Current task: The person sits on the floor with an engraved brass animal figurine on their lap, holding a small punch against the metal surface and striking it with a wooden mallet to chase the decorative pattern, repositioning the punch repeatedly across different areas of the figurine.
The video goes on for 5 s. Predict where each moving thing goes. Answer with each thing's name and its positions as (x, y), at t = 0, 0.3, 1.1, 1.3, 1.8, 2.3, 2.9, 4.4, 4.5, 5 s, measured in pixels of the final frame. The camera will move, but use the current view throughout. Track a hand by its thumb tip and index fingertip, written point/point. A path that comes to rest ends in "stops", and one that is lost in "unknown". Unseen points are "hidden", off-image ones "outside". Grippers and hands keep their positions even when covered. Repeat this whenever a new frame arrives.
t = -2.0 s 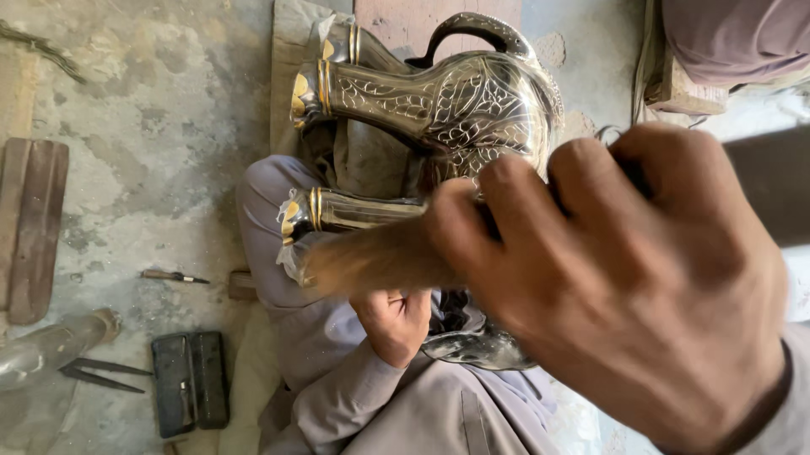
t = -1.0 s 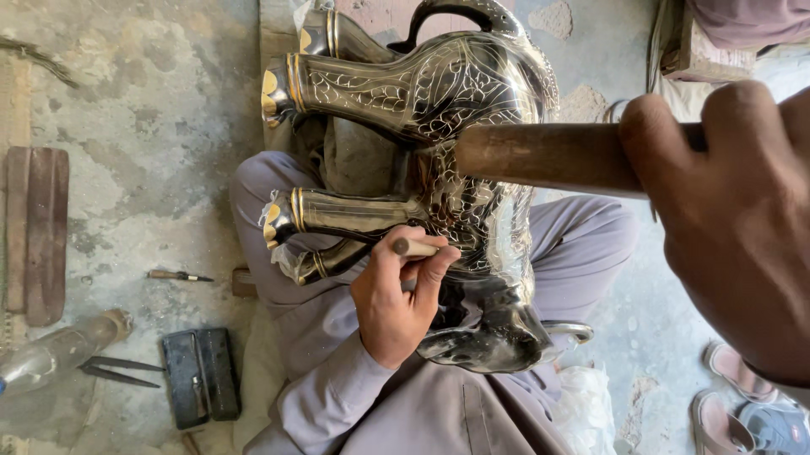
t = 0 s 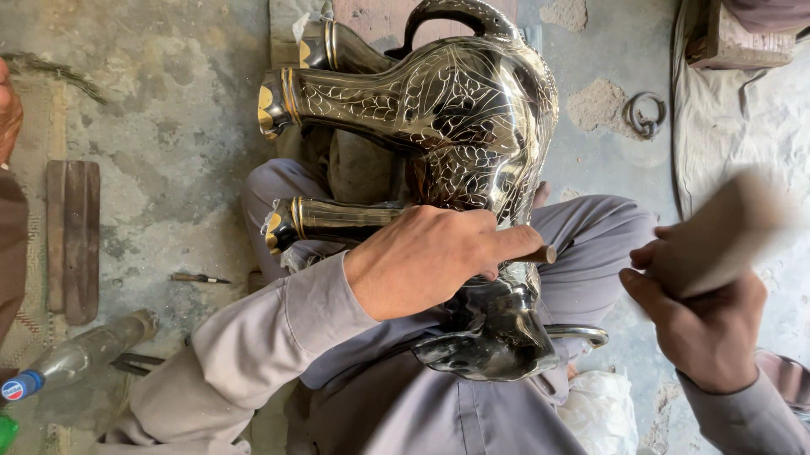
wooden mallet stick: (702, 259) (659, 257) (664, 174) (618, 169) (662, 178) (672, 224) (666, 224) (675, 205) (668, 209) (682, 244)
small engraving punch: (525, 254) (526, 255) (412, 246) (409, 250) (450, 227) (505, 239) (505, 232) (441, 236) (451, 237) (463, 227)
left hand: (494, 255)/(539, 230) (491, 256)/(532, 242) (443, 247)/(418, 238) (441, 248)/(417, 243) (467, 243)/(449, 221) (491, 262)/(503, 220) (476, 237)/(505, 212) (455, 253)/(443, 216) (467, 253)/(459, 218) (473, 250)/(463, 205)
right hand: (639, 270)/(664, 231) (646, 255)/(665, 230) (682, 192)/(654, 146) (620, 191)/(581, 125) (696, 213)/(647, 150) (690, 230)/(681, 198) (646, 221)/(674, 201) (692, 233)/(653, 160) (704, 230)/(672, 154) (683, 255)/(678, 212)

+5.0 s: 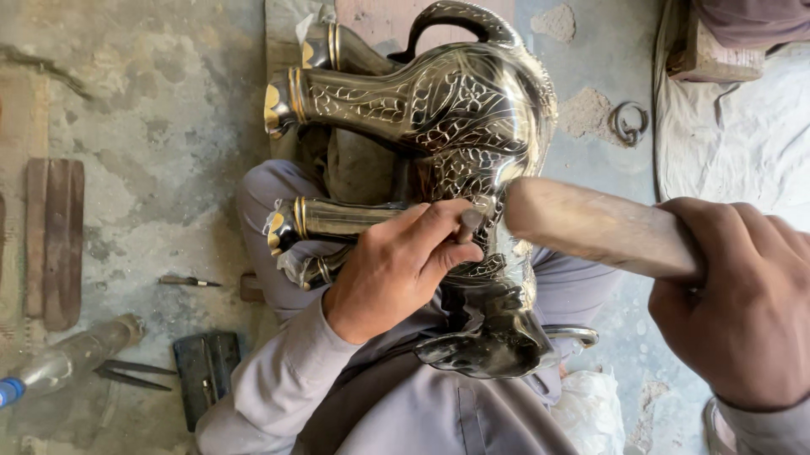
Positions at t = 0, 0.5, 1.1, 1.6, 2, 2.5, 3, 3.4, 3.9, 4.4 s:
wooden mallet stick: (677, 246) (684, 239) (702, 275) (623, 309) (602, 290) (693, 262) (663, 252) (661, 281) (658, 337) (629, 312)
small engraving punch: (466, 230) (523, 238) (538, 243) (551, 281) (523, 245) (528, 249) (531, 257) (534, 263) (532, 282) (528, 253)
left hand: (475, 253)/(467, 208) (513, 262)/(536, 215) (506, 258)/(546, 228) (509, 277)/(549, 273) (510, 270)/(534, 222) (491, 258)/(532, 233) (466, 262)/(449, 246) (496, 270)/(535, 249) (489, 275)/(533, 272) (504, 273)/(532, 235)
right hand: (678, 257)/(674, 215) (639, 258)/(658, 219) (654, 280)/(681, 253) (612, 307)/(628, 289) (598, 302)/(606, 267) (654, 260)/(678, 233) (682, 266)/(660, 203) (642, 286)/(653, 260) (617, 321)/(641, 305) (601, 309)/(626, 290)

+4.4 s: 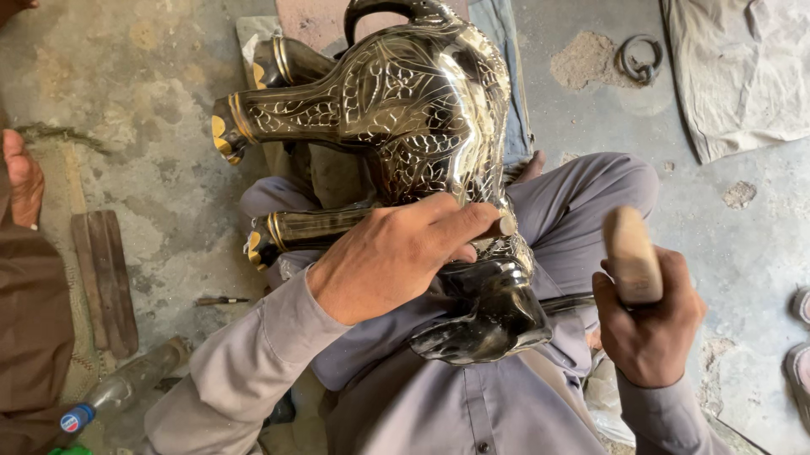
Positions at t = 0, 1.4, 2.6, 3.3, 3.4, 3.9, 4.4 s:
wooden mallet stick: (638, 276) (598, 204) (637, 254) (653, 213) (681, 188) (597, 226) (657, 207)
small engraving punch: (494, 230) (409, 250) (495, 267) (461, 240) (454, 237) (462, 239) (471, 241)
left hand: (473, 254)/(493, 211) (434, 251)/(416, 246) (454, 263)/(485, 252) (441, 253)/(466, 223) (445, 255)/(449, 224) (424, 255)/(404, 240) (459, 256)/(476, 214)
right hand: (608, 276)/(632, 253) (614, 213)/(587, 172) (621, 248)/(629, 227) (628, 196)/(636, 183) (622, 189)/(623, 165) (628, 256)/(573, 188) (669, 195)/(658, 182)

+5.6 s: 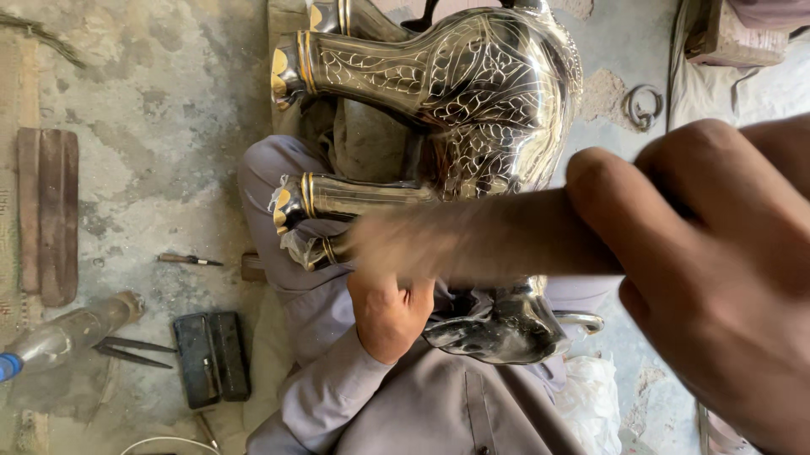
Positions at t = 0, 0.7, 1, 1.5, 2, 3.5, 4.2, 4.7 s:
wooden mallet stick: (620, 230) (714, 214) (651, 266) (617, 268) (652, 294) (662, 269) (710, 258) (661, 261)
small engraving punch: hidden (481, 227) (522, 255) (510, 234) (518, 265) (512, 243) (498, 239) (504, 250)
left hand: (428, 251)/(436, 241) (476, 248)/(486, 205) (475, 250)/(529, 237) (483, 248)/(523, 217) (473, 244)/(529, 246) (487, 233)/(538, 217) (473, 235)/(520, 211) (459, 246)/(498, 230)
right hand: (619, 246)/(581, 176) (665, 237)/(688, 186) (627, 254)/(643, 240) (612, 278)/(624, 256) (619, 263)/(660, 250) (659, 271)/(666, 252) (638, 245)/(655, 236) (636, 246)/(655, 234)

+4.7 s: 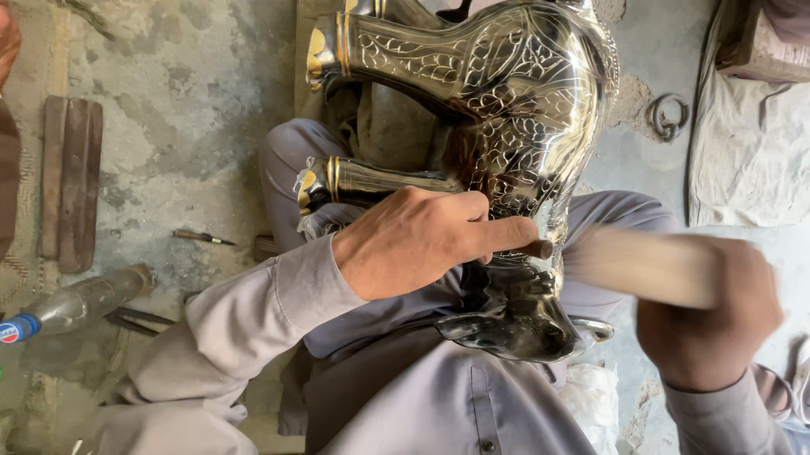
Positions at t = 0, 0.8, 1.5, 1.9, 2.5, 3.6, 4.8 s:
wooden mallet stick: (683, 272) (712, 235) (713, 253) (743, 230) (690, 212) (672, 114) (624, 221)
small engraving punch: (525, 249) (485, 232) (478, 252) (418, 199) (360, 202) (350, 146) (449, 166)
left hand: (479, 243)/(522, 229) (462, 227)/(496, 204) (453, 221)/(494, 227) (425, 207)/(420, 178) (384, 212)/(370, 198) (384, 148)/(348, 155) (434, 193)/(448, 150)
right hand: (659, 255)/(680, 244) (697, 230)/(726, 200) (705, 252)/(715, 210) (724, 248)/(730, 205) (658, 222)/(695, 185) (648, 161)/(707, 52) (620, 253)/(635, 171)

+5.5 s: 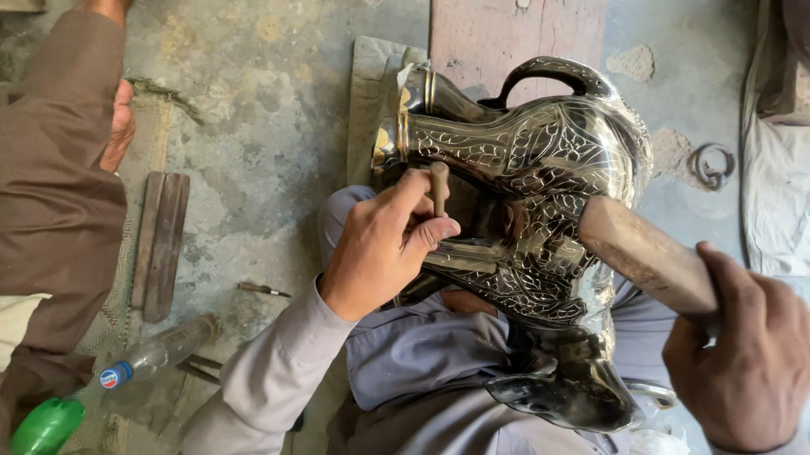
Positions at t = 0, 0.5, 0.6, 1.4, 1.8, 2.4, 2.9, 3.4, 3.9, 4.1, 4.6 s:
wooden mallet stick: (702, 291) (606, 125) (617, 124) (637, 190) (689, 300) (668, 298) (714, 256) (612, 179) (587, 147) (596, 152) (695, 187)
small engraving punch: (439, 202) (429, 201) (427, 203) (453, 223) (496, 260) (478, 236) (471, 213) (436, 206) (395, 220) (419, 217) (454, 206)
left hand: (458, 223)/(443, 183) (454, 220)/(426, 202) (453, 219)/(423, 213) (466, 245)/(453, 209) (469, 263)/(497, 239) (473, 249)/(481, 231) (468, 237)/(475, 194) (448, 224)/(433, 193) (424, 225)/(396, 224) (443, 219)/(416, 214) (467, 232)/(452, 196)
right hand: (701, 309)/(714, 259) (642, 156)/(603, 93) (585, 127)/(539, 87) (664, 217)/(617, 137) (653, 304)/(672, 251) (674, 312)/(667, 260) (712, 291)/(720, 220) (625, 191)/(604, 132) (511, 134)/(511, 96) (576, 158)/(535, 106) (655, 227)/(688, 144)

